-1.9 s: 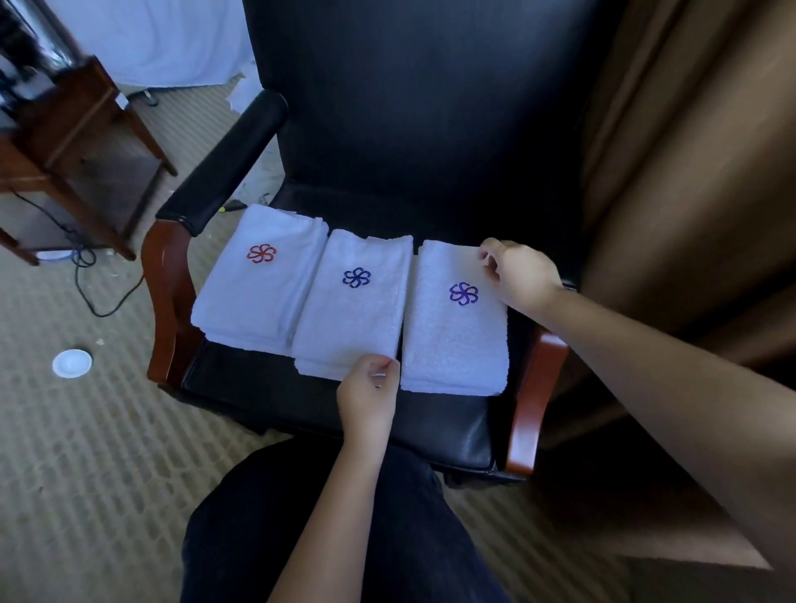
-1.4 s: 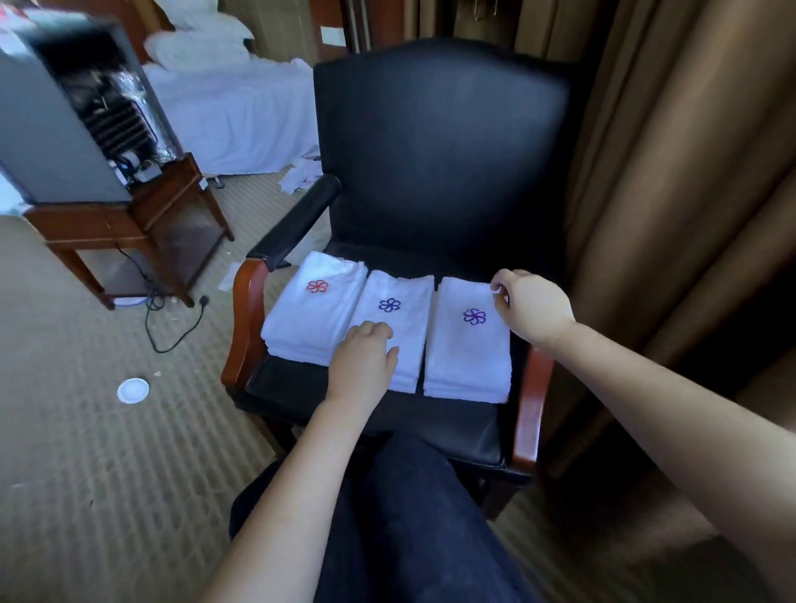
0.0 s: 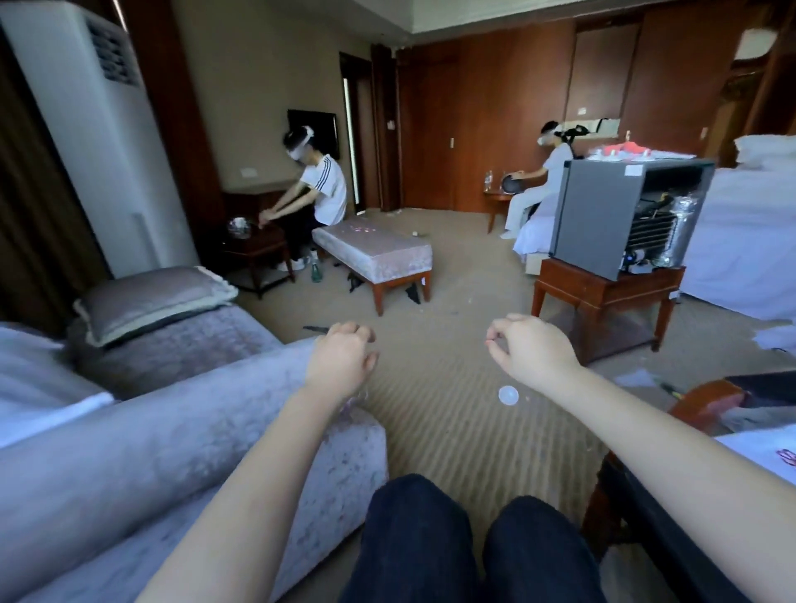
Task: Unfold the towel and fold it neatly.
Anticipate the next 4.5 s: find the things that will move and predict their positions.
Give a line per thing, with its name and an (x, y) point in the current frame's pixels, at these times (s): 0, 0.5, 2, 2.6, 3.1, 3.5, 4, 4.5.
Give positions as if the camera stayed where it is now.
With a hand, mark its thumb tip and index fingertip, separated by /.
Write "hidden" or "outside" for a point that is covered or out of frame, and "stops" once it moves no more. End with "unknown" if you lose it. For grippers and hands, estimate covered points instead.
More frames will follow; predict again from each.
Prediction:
left hand: (377, 348)/(371, 333) (228, 376)/(219, 362) outside outside outside outside outside outside
right hand: (488, 336)/(488, 337) (344, 329)/(345, 332) outside outside outside outside outside outside

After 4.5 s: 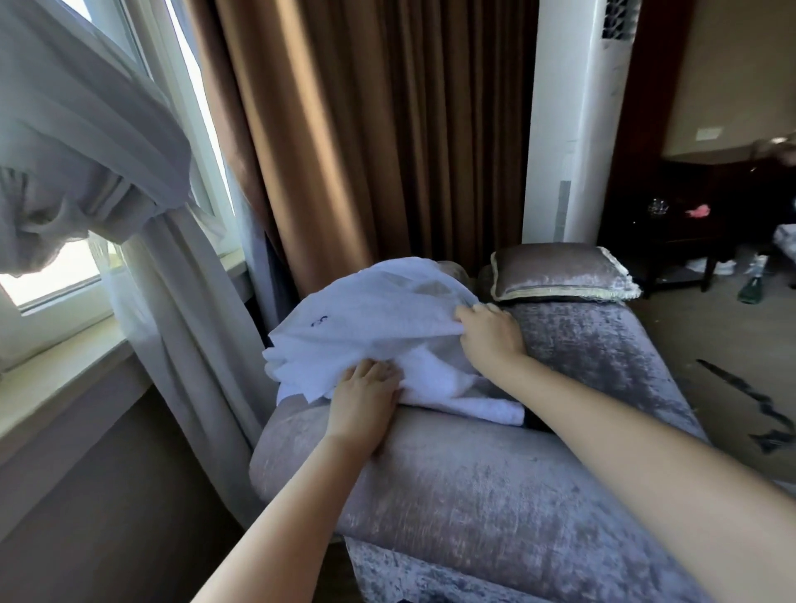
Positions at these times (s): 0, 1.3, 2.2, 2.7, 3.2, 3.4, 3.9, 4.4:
white towel with purple flower: (392, 333) (497, 354) (562, 495) (542, 485) (537, 531) (540, 538) (554, 539) (533, 476)
left hand: (394, 395)/(392, 397) (404, 260)/(408, 257) (493, 527)/(490, 514) (499, 453)/(499, 417) (492, 450)/(497, 442) (486, 455)/(493, 453) (489, 376)/(481, 367) (428, 258)/(423, 245)
right hand: (474, 323)/(464, 316) (640, 331)/(632, 322) (694, 549)/(710, 554) (646, 436)/(615, 397) (649, 486)/(652, 499) (652, 482)/(668, 510) (582, 387)/(549, 363) (542, 346)/(563, 353)

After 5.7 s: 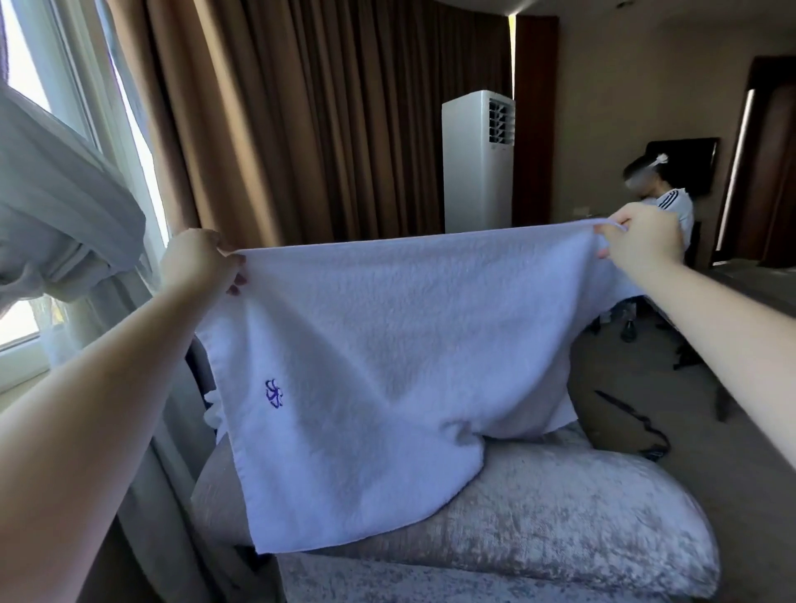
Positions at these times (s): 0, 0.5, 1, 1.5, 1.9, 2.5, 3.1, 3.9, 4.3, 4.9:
white towel with purple flower: (410, 354) (461, 306) (455, 361) (427, 491) (434, 487) (440, 478) (446, 483) (438, 439) (429, 447) (425, 440)
left hand: (232, 258)/(232, 263) (295, 194)/(290, 197) (244, 298)/(242, 294) (204, 558)/(212, 544) (356, 586)/(370, 551) (431, 559)/(456, 537) (468, 595)/outside (466, 406)/(460, 409) (463, 422)/(460, 414) (514, 522)/(515, 514)
right hand: (612, 227)/(608, 238) (654, 169)/(651, 177) (652, 321)/(649, 329) outside (681, 601)/(665, 584) (760, 591)/(723, 566) outside (688, 466)/(721, 494) (679, 467)/(688, 473) (708, 548)/(694, 554)

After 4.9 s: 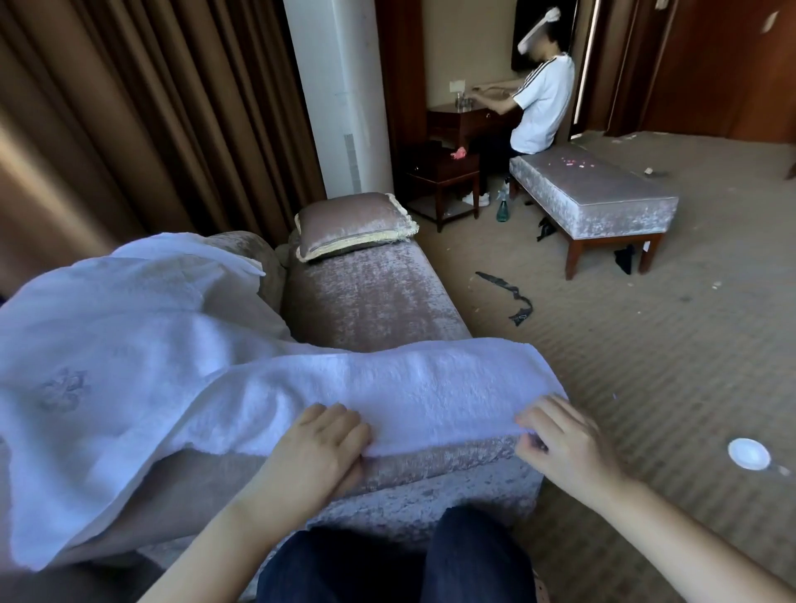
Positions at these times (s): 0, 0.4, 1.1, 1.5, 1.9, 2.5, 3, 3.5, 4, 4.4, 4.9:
white towel with purple flower: (243, 392) (233, 397) (235, 387) (264, 398) (253, 397) (250, 398) (249, 403) (224, 405) (240, 399) (245, 411) (246, 412)
left hand: (356, 454)/(357, 446) (326, 384)/(326, 370) (307, 362)/(315, 358) (123, 415)/(135, 400) outside (8, 501)/(41, 470) (24, 476)/(43, 469) outside outside outside outside
right hand: (538, 421)/(527, 428) (537, 368)/(521, 359) (516, 346)/(515, 349) (340, 391)/(330, 391) (187, 459)/(154, 455) (144, 431)/(146, 428) (157, 446)/(157, 445) (117, 364)/(125, 353) (203, 454)/(189, 447) (163, 485)/(173, 483) (197, 377)/(216, 367)

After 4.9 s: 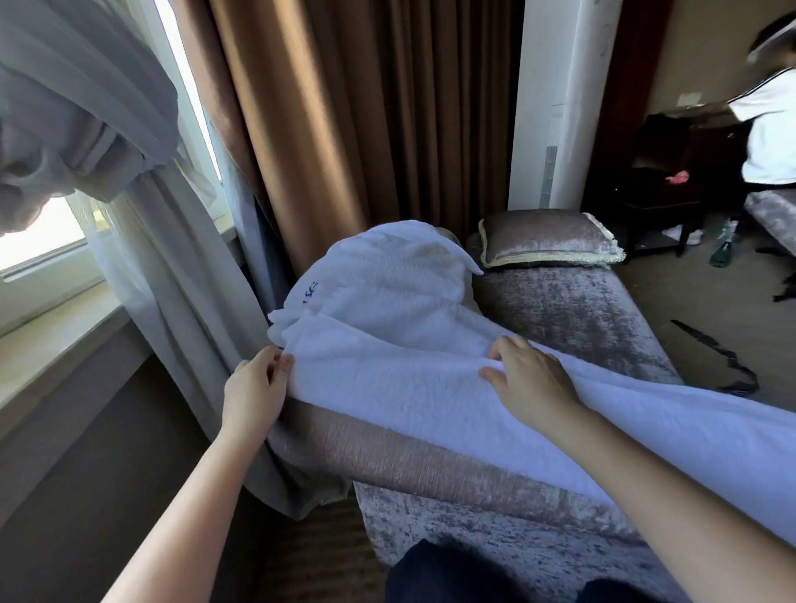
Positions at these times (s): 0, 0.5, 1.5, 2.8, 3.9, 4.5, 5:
white towel with purple flower: (522, 410) (532, 410) (519, 409) (532, 405) (523, 395) (510, 391) (496, 372)
left hand: (286, 354)/(287, 372) (313, 342)/(301, 355) (369, 292)/(373, 297) (378, 319)/(368, 304) (376, 255)/(379, 233) (258, 401)/(264, 387) (283, 371)/(282, 373)
right hand: (479, 362)/(492, 357) (442, 424)/(449, 389) (488, 325)/(483, 325) (470, 338)/(496, 344) (499, 300)/(499, 289) (375, 432)/(354, 427) (360, 341)/(358, 327)

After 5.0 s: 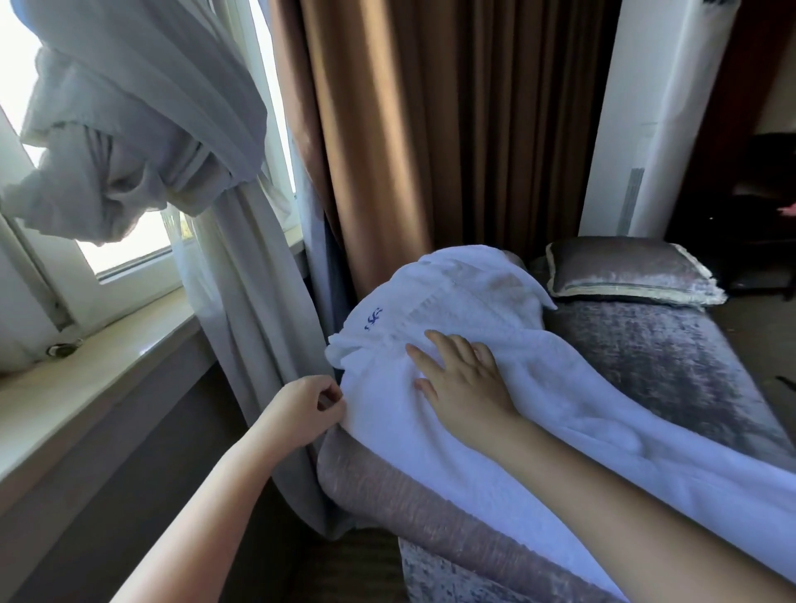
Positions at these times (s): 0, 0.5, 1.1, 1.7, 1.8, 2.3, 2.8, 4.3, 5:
white towel with purple flower: (585, 441) (600, 469) (632, 490) (667, 502) (658, 519) (670, 523) (667, 522) (612, 502) (667, 532)
left hand: (342, 404)/(340, 405) (442, 342)/(436, 330) (466, 288)/(478, 284) (410, 276)/(413, 277) (390, 292)/(394, 289) (342, 439)/(348, 426) (353, 408)/(360, 391) outside/(791, 492) outside
right hand: (425, 382)/(423, 363) (568, 364)/(567, 370) (609, 386)/(601, 362) (685, 404)/(689, 414) (672, 440)/(673, 448) (627, 559)/(635, 577) (596, 569)/(616, 576) outside outside

